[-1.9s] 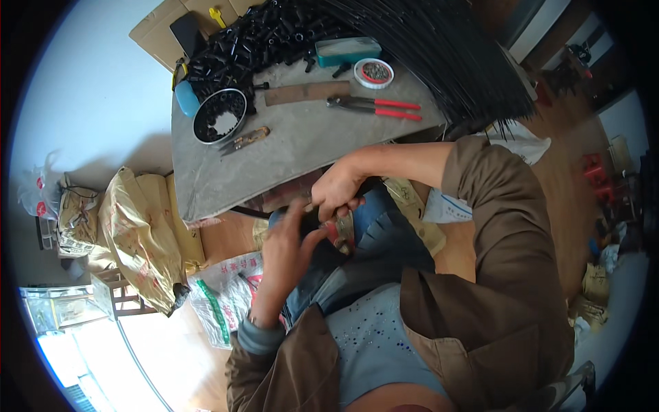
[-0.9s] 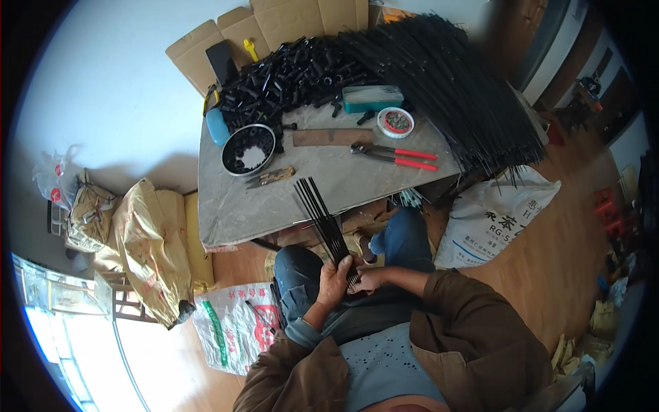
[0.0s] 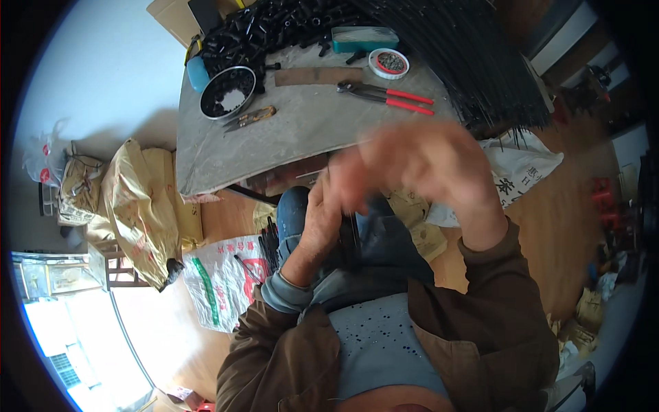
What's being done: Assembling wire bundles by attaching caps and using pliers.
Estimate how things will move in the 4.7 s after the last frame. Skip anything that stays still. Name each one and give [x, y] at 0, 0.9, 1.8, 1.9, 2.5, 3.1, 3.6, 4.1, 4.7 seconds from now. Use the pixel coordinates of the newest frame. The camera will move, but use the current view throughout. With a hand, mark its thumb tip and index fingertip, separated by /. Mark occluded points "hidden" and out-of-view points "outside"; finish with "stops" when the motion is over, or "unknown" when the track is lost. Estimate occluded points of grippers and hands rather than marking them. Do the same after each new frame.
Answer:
bundle of black umbrella ribs: [348, 232] [347, 223] [348, 219] [345, 216] [347, 212] [350, 191] [351, 199] [353, 201] [331, 220]
thin metal wire: hidden [346, 172] [355, 166] [352, 162] [354, 170] [359, 157] [358, 158] [360, 156] [328, 168]
black plastic tube runner: hidden hidden hidden hidden hidden hidden [321, 45] [299, 59] [281, 195]
left hand: [346, 177]/[351, 173] [341, 184]/[344, 170] [336, 181]/[343, 170] [335, 179]/[342, 168] [323, 187]/[333, 157] [276, 35]/[268, 38] [323, 54]/[310, 53] [300, 65]/[291, 62] [296, 197]/[311, 187]
right hand: [453, 141]/[357, 152] [358, 163]/[362, 158] [369, 165]/[375, 164] [366, 164]/[370, 161] [336, 202]/[324, 207] [343, 181]/[331, 183] [341, 181]/[328, 183] [343, 184]/[329, 186] [320, 197]/[316, 207]

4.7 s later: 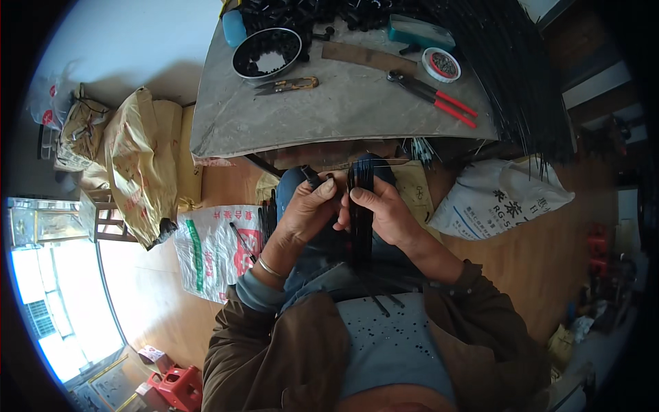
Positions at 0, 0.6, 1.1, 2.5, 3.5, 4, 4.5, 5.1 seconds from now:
black plastic tube runner: [312, 177] [317, 146] [321, 141] [324, 140] [318, 177] [314, 169] [311, 170] [309, 173]
small black plastic cap: hidden [344, 153] [351, 149] [359, 155] [347, 162] [342, 159] [338, 162] [333, 165]
left hand: [330, 183]/[346, 175] [338, 153]/[347, 140] [344, 148]/[350, 134] [351, 145]/[354, 138] [348, 184]/[350, 171] [342, 180]/[342, 167] [337, 181]/[339, 166] [331, 182]/[334, 168]
right hand: [356, 189]/[348, 197] [358, 190]/[348, 192] [363, 188]/[356, 192] [366, 185]/[355, 187] [355, 194]/[350, 173] [355, 192]/[352, 179] [349, 196]/[340, 200] [345, 195]/[342, 207]

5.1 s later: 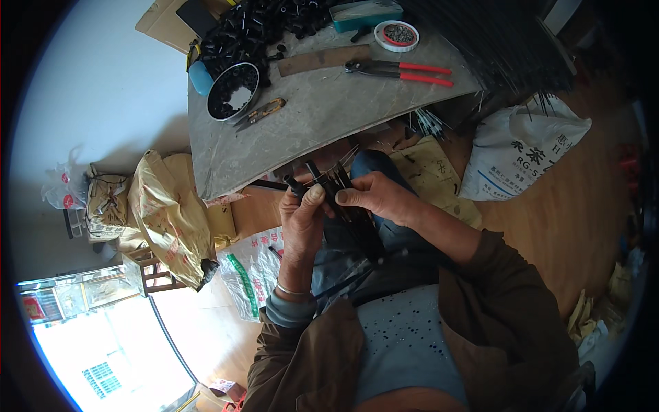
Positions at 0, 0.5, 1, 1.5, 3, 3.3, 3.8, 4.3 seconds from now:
black plastic tube runner: [295, 186] [295, 188] [296, 188] [292, 189] [300, 194] [304, 196] [306, 193] [316, 150]
small black plastic cap: [315, 172] [315, 172] [316, 173] [311, 173] [321, 176] [326, 178] [331, 175] [334, 179]
left hand: [317, 188]/[318, 174] [316, 187]/[318, 175] [317, 187]/[320, 177] [316, 188]/[317, 179] [323, 193]/[323, 181] [329, 199]/[331, 184] [326, 195]/[336, 184] [301, 134]/[333, 153]
right hand: [337, 196]/[341, 207] [333, 199]/[338, 206] [335, 202]/[342, 207] [332, 205]/[340, 206] [336, 199]/[335, 190] [337, 202]/[334, 175] [340, 201]/[331, 171] [336, 193]/[330, 186]

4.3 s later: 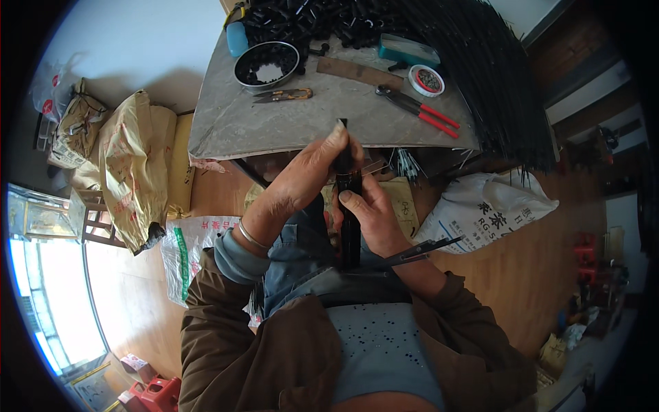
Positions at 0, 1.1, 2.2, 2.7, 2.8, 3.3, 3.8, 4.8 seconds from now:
bundle of black umbrella ribs: [350, 218] [349, 219] [353, 220] [354, 218] [355, 219] [354, 221] [360, 217] [344, 193]
black plastic tube runner: [343, 146] [339, 149] [338, 152] [339, 153] [343, 152] [345, 150] [353, 148] [353, 130]
left hand: [338, 126]/[354, 155] [335, 144]/[352, 140] [344, 182]/[341, 162] [344, 184]/[344, 163] [346, 184]/[347, 166] [341, 180]/[349, 166] [349, 177]/[358, 157] [351, 156]/[350, 141]
right hand: [344, 191]/[337, 184] [341, 190]/[337, 188] [342, 190]/[337, 178] [344, 194]/[340, 193] [346, 194]/[341, 193] [345, 196]/[338, 188] [352, 184]/[341, 179] [351, 166]/[360, 149]

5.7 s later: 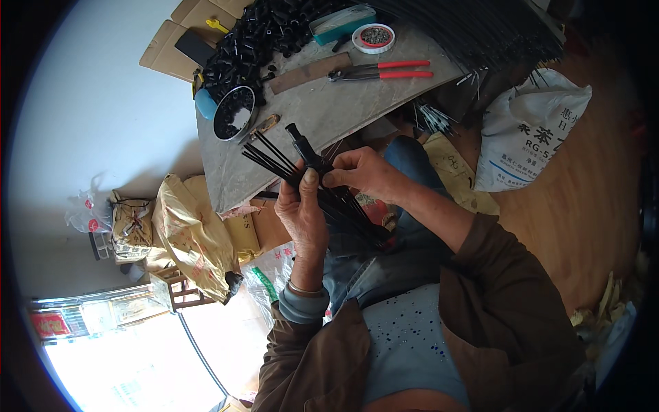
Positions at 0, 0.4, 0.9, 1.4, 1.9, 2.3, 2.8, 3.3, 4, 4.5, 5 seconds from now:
bundle of black umbrella ribs: [332, 201] [330, 201] [329, 202] [326, 202] [324, 200] [322, 204] [322, 205] stops
black plastic tube runner: [304, 147] [304, 145] [301, 147] [300, 149] [297, 151] [297, 154] [294, 152] [295, 158] [292, 161] [289, 160] [287, 163]
left hand: [311, 174]/[306, 160] [308, 173]/[306, 158] [313, 169]/[310, 158] [309, 172]/[310, 157] [301, 177]/[304, 161] [301, 177]/[303, 163] [300, 175]/[300, 163] [303, 185]/[299, 171] [303, 187]/[297, 172] [291, 175]/[300, 170] [281, 177]/[298, 172]
right hand: [325, 180]/[333, 183] [325, 181]/[335, 182] [324, 181]/[337, 184] [320, 185]/[334, 188] [316, 188]/[335, 190] [313, 188]/[332, 189] [314, 188]/[333, 182] [313, 189]/[325, 185] [312, 184]/[324, 185] [308, 188]/[319, 184] [307, 188]/[314, 179]

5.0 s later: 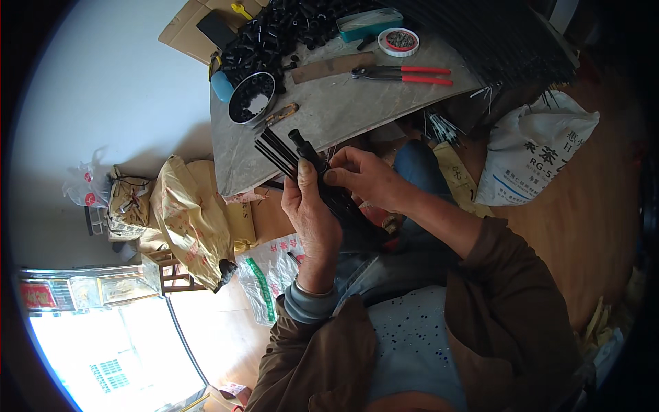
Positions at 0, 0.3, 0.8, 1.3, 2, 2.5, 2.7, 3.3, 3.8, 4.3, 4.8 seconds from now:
black plastic tube runner: [306, 149] [311, 150] [311, 149] [303, 146] [309, 146] [314, 145] [318, 142] [310, 135] [309, 133] [311, 135] [311, 140]
left hand: [301, 162]/[316, 160] [316, 168]/[320, 162] [317, 167]/[322, 162] [300, 166]/[317, 153] [299, 166]/[323, 155] [303, 162]/[342, 157] [304, 160]/[348, 158] [301, 151]/[329, 146] [301, 150]/[328, 146] [301, 154]/[330, 148] [301, 158]/[330, 153]
right hand: [324, 176]/[329, 170] [329, 175]/[335, 166] [327, 175]/[335, 168] [330, 180]/[337, 175] [331, 183]/[334, 169] [334, 181]/[333, 161] [338, 182]/[339, 162] [334, 174]/[342, 162] [334, 171]/[342, 178] [333, 174]/[345, 187] [332, 177]/[346, 188]

